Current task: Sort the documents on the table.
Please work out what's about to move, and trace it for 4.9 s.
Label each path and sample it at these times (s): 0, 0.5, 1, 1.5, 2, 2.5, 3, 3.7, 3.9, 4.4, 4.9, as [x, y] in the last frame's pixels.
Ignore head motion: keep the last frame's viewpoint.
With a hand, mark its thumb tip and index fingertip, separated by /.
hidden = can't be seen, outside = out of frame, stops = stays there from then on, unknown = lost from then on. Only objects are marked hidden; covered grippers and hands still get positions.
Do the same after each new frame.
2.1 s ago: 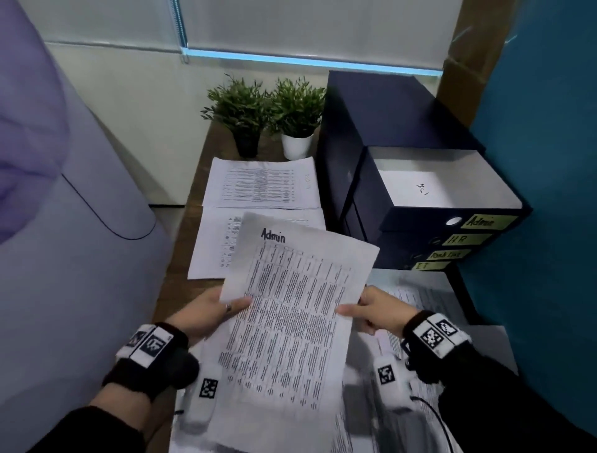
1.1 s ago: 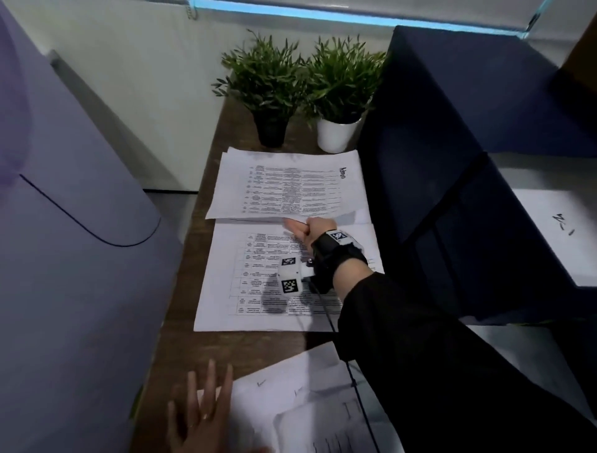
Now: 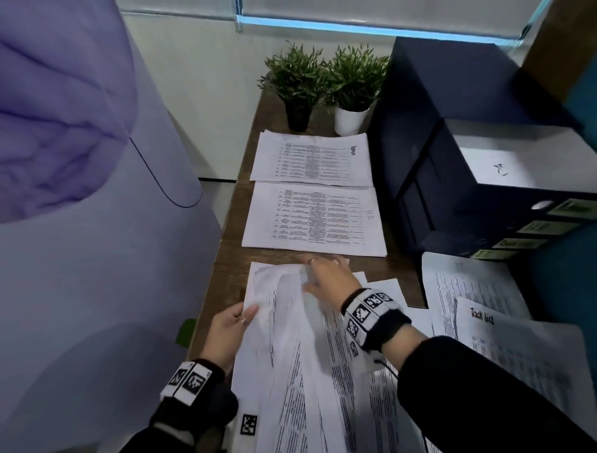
bunch of sheets headed IT: hidden hidden hidden [291, 306] [287, 296] [302, 296] [268, 208] [273, 303] [271, 293] [267, 277] [260, 262]
left hand: [258, 306]/[267, 307] [244, 292]/[248, 272] [280, 292]/[282, 289] [264, 313]/[276, 294] [284, 298]/[287, 309] [281, 289]/[273, 243] [216, 179]/[229, 146] [217, 284]/[222, 263] [214, 277]/[217, 256] [213, 263]/[218, 239] [208, 252]/[208, 229]
right hand: [306, 283]/[298, 254] [329, 274]/[320, 278] [315, 278]/[301, 284] [341, 307]/[339, 302] [334, 321]/[328, 285] [351, 316]/[346, 304] [387, 332]/[381, 322] [397, 330]/[400, 336] [380, 351]/[379, 322] [419, 346]/[409, 353] [395, 323]/[395, 323]

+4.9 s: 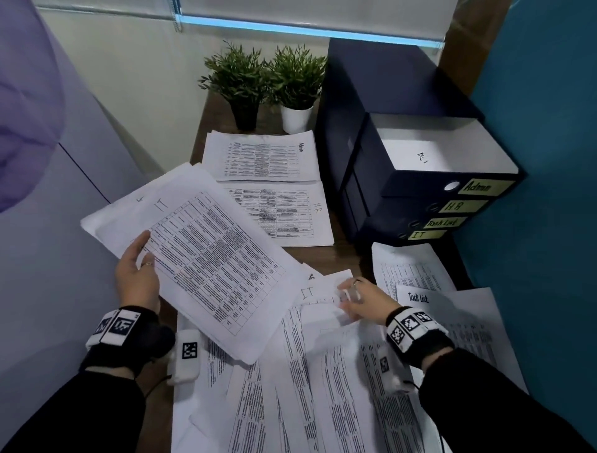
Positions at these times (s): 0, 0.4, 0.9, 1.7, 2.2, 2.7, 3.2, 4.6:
bunch of sheets headed IT: [207, 260] [207, 257] [204, 250] [293, 214] [298, 217] [266, 275] [277, 296] [285, 332]
bunch of sheets headed Task List: [465, 332] [465, 332] [465, 332] [465, 332] [465, 332] [465, 332] [464, 327] [446, 346]
left hand: [149, 255]/[148, 231] [148, 251]/[145, 229] [139, 246]/[141, 220] [324, 267]/[300, 173] [274, 222]/[273, 226] [223, 260]/[212, 230] [234, 289]/[238, 271] [242, 325]/[238, 310]
right hand: [340, 304]/[341, 305] [334, 316]/[330, 279] [334, 290]/[338, 291] [326, 121]/[347, 131] [359, 123]/[366, 117] [376, 294]/[389, 280] [376, 290]/[388, 277] [411, 223]/[421, 251]

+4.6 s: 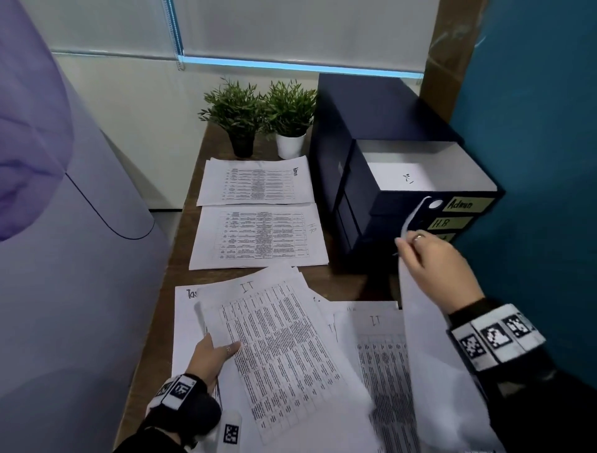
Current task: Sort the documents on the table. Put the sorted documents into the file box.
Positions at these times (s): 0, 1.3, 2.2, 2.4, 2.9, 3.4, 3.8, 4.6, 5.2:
bunch of sheets headed IT: [282, 353] [302, 226] [300, 258] [313, 272] [356, 179] [395, 108] [382, 105] stops
bunch of sheets headed Task List: [438, 360] hidden hidden hidden [437, 345] [437, 345] [437, 345] [451, 374] [441, 378]
left hand: [239, 347]/[235, 332] [262, 228]/[229, 181] [276, 273]/[273, 259] [283, 273]/[284, 259] [310, 221]/[317, 209] [363, 107]/[364, 97] [364, 140]/[345, 124] [375, 357]/[374, 330] [409, 396]/[419, 386]
right hand: [397, 240]/[407, 266] [342, 247]/[342, 224] [352, 262]/[355, 235] [360, 264]/[361, 271] [444, 205]/[451, 166] [455, 131]/[447, 112] [430, 127]/[434, 121] [421, 345]/[424, 324] [431, 339]/[451, 311]

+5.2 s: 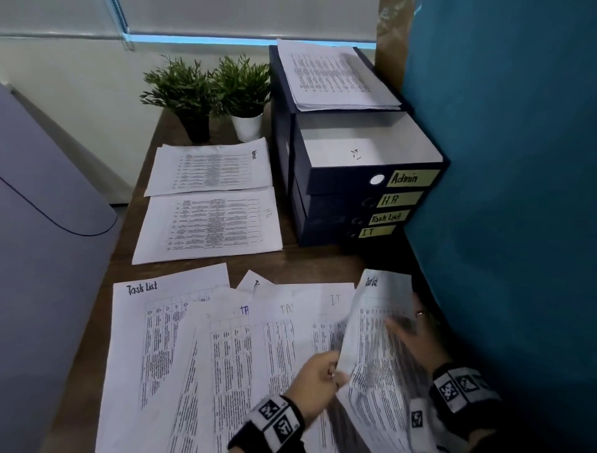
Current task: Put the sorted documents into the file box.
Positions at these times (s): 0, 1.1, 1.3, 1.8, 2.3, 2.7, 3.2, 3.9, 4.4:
bunch of sheets headed Task List: [382, 360] [326, 390] [332, 384] [324, 379] [239, 325] [333, 369] [328, 384] [324, 389] [307, 380]
sheet headed TASK LIST in faint pencil: [280, 355] [271, 365] [275, 361] [242, 322] [184, 293] hidden hidden hidden hidden
sheet headed TASK LIST in blue ink: [229, 369] [229, 369] [229, 369] [242, 370] [255, 370] [266, 371] [258, 378] [263, 376] [228, 327]
left hand: [349, 380]/[361, 369] [262, 343]/[257, 343] [267, 340]/[263, 344] [193, 284]/[173, 295] [144, 243]/[149, 223] [216, 349]/[219, 324] [218, 350]/[192, 313] [227, 330]/[225, 334] [150, 290]/[138, 236]
right hand: [380, 320]/[404, 290] [357, 363]/[368, 351] [371, 368]/[369, 352] [357, 345]/[364, 335] [295, 278]/[309, 253] [360, 335]/[371, 328] [363, 356]/[364, 338] [346, 355]/[362, 332] [336, 335]/[345, 330]

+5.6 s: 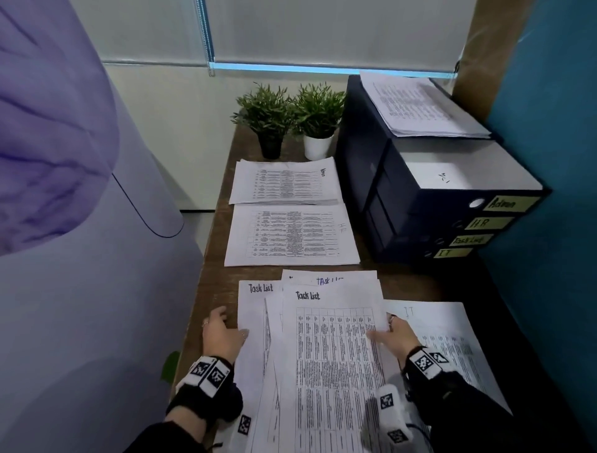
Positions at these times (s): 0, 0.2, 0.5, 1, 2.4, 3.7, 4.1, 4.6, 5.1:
bunch of sheets headed Task List: [334, 369] [335, 368] [339, 369] [297, 343] [434, 372] [504, 373] [491, 366] stops
sheet headed Task List in black marker: [256, 346] [269, 340] [265, 336] [208, 251] hidden hidden hidden hidden hidden
sheet headed TASK LIST in blue ink: [326, 280] [330, 279] [337, 276] [317, 244] hidden hidden hidden hidden hidden
bunch of sheets headed IT: [446, 347] [446, 347] [446, 347] [446, 347] hidden [336, 381] [335, 385] [324, 393] [330, 400]
left hand: [246, 334]/[224, 312] [259, 331]/[261, 324] [247, 326]/[247, 315] [202, 252]/[207, 231] [308, 350]/[291, 327] [258, 328]/[252, 326] [252, 325]/[253, 321] [261, 332]/[264, 334] [252, 318]/[258, 321]
right hand: [365, 335]/[367, 323] [364, 335]/[366, 323] [365, 338]/[367, 324] [347, 283]/[343, 264] [464, 366]/[460, 360] [412, 346]/[423, 318] [373, 336]/[389, 306] [357, 335]/[368, 319] [377, 349]/[382, 340]

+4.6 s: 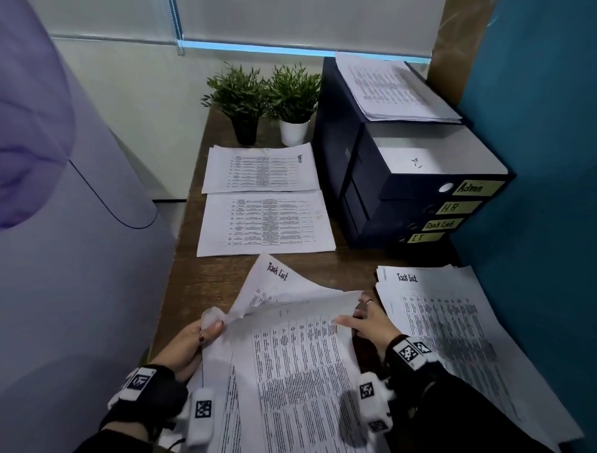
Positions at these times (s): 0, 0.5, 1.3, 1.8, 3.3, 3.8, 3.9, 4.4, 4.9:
bunch of sheets headed Task List: [457, 341] [457, 341] [457, 341] [457, 341] [446, 353] [451, 341] stops
sheet headed Task List in black marker: [275, 283] [275, 283] [275, 283] [230, 282] [446, 352] [451, 341] stops
bunch of sheets headed IT: [298, 378] [304, 386] [302, 387] [294, 375] [306, 378] [299, 378] [300, 376] [300, 362] [316, 368]
left hand: [232, 322]/[237, 324] [224, 309]/[231, 312] [245, 311]/[242, 299] [186, 259]/[208, 245] [271, 333]/[246, 294] [255, 312]/[257, 299] [262, 327]/[261, 302] [270, 328]/[261, 319] [247, 302]/[257, 303]
right hand: [331, 321]/[343, 305] [351, 333]/[356, 325] [336, 342]/[340, 331] [325, 333]/[349, 308] [497, 357]/[503, 334] [339, 362]/[349, 336] [340, 354]/[354, 337] [334, 342]/[351, 317] [369, 342]/[375, 342]

